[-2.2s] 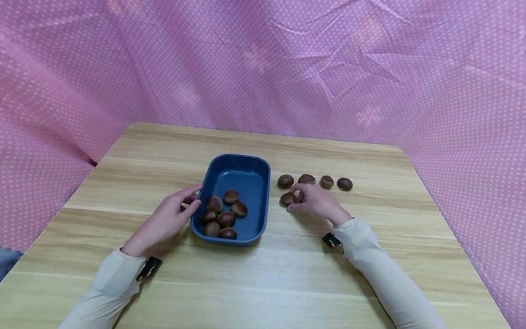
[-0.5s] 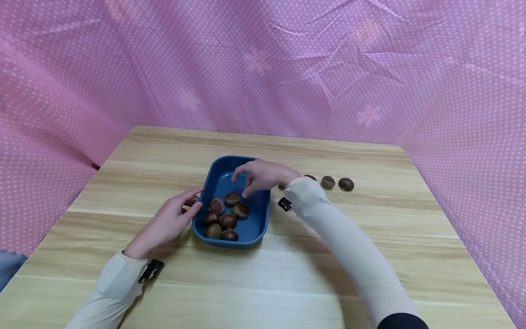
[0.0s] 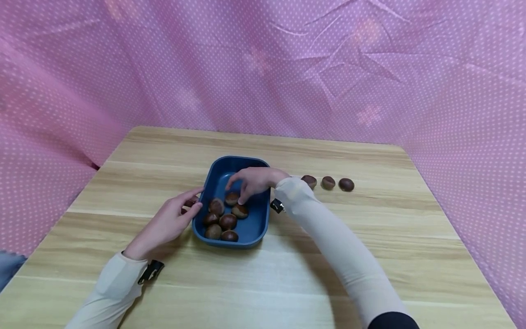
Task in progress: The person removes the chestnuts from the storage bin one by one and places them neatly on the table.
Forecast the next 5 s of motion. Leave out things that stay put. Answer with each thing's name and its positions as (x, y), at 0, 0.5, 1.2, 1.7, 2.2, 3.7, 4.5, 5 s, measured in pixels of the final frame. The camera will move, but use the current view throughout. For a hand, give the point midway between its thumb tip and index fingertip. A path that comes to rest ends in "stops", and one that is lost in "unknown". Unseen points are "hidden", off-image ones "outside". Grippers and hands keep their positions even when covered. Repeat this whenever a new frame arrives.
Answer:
brown chestnut: (232, 198) (231, 198) (235, 186) (260, 186) (249, 240) stops
brown chestnut: (240, 211) (240, 211) (240, 211) (240, 211) (240, 211) (311, 200) stops
right hand: (229, 196) (226, 198) (230, 186) (256, 187) (257, 198) (303, 199) (234, 199) (224, 224)

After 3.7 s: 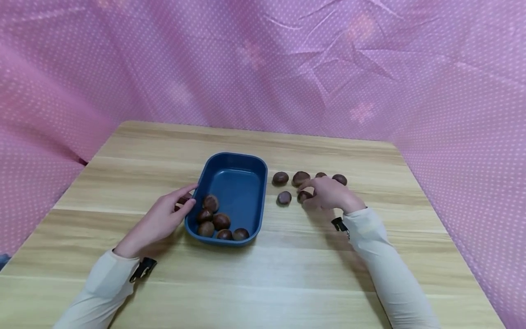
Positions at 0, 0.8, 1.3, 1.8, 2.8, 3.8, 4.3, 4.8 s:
brown chestnut: (221, 221) (221, 221) (221, 223) (221, 222) (291, 190) (326, 197) stops
right hand: (296, 196) (227, 196) (217, 221) (216, 222) (285, 193) (323, 198) (323, 196) (293, 185)

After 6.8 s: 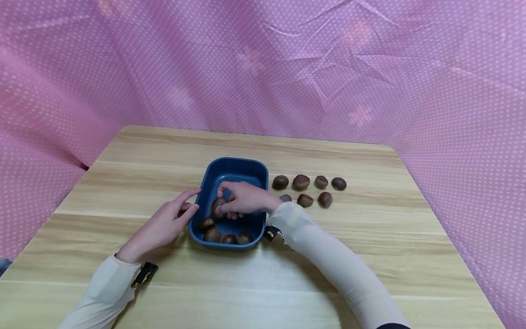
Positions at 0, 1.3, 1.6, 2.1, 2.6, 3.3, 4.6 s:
brown chestnut: (219, 208) (348, 191) (344, 199) stops
brown chestnut: (205, 223) (205, 223) (205, 223) (205, 223) (205, 223) (205, 223) (214, 212)
right hand: (214, 204) (344, 190) (342, 199) (347, 188) (318, 173) (228, 196) (207, 212)

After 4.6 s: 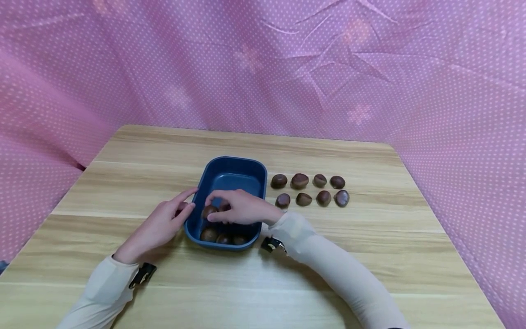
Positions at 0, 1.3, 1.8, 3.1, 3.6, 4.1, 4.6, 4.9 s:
brown chestnut: (210, 213) (283, 219) (284, 222) hidden hidden hidden hidden (285, 223)
brown chestnut: (209, 236) (209, 236) (209, 236) (209, 236) (209, 236) (212, 241) (215, 233) (226, 222)
right hand: (204, 212) (278, 219) (278, 218) (214, 219) (207, 235) (206, 241) (210, 232) (222, 222)

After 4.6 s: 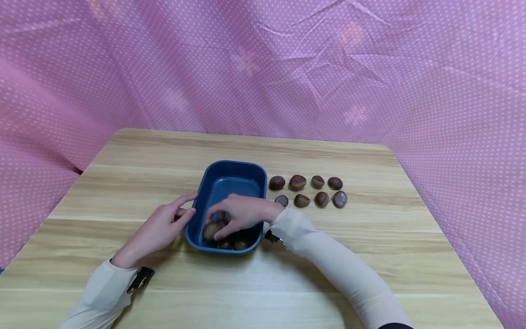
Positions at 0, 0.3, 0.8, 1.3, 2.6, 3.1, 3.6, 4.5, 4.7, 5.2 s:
brown chestnut: (212, 232) (223, 221) (272, 208) (304, 217) (306, 221) stops
brown chestnut: (225, 245) (225, 245) (225, 245) (225, 245) (225, 245) (225, 245) (222, 242) (220, 234) (223, 226) (278, 209)
right hand: (207, 232) (219, 221) (267, 210) (299, 217) (260, 208) (226, 225) (218, 244) (216, 237) (219, 230) (272, 214)

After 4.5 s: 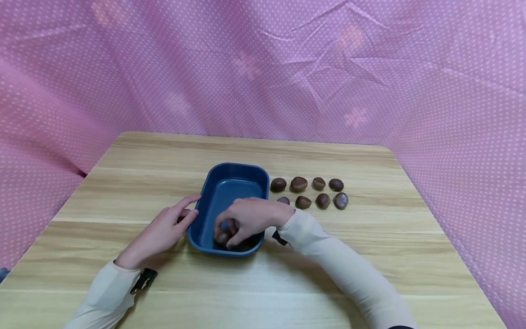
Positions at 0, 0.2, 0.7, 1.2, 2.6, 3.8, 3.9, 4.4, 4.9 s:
brown chestnut: (245, 245) (245, 245) (245, 245) (245, 245) (245, 245) (239, 251) (236, 251) (237, 234) (301, 210)
brown chestnut: (223, 237) (226, 229) (280, 212) (325, 211) (333, 224) stops
right hand: (219, 240) (222, 233) (274, 217) (319, 216) (277, 198) (237, 252) (236, 252) (235, 235) (291, 214)

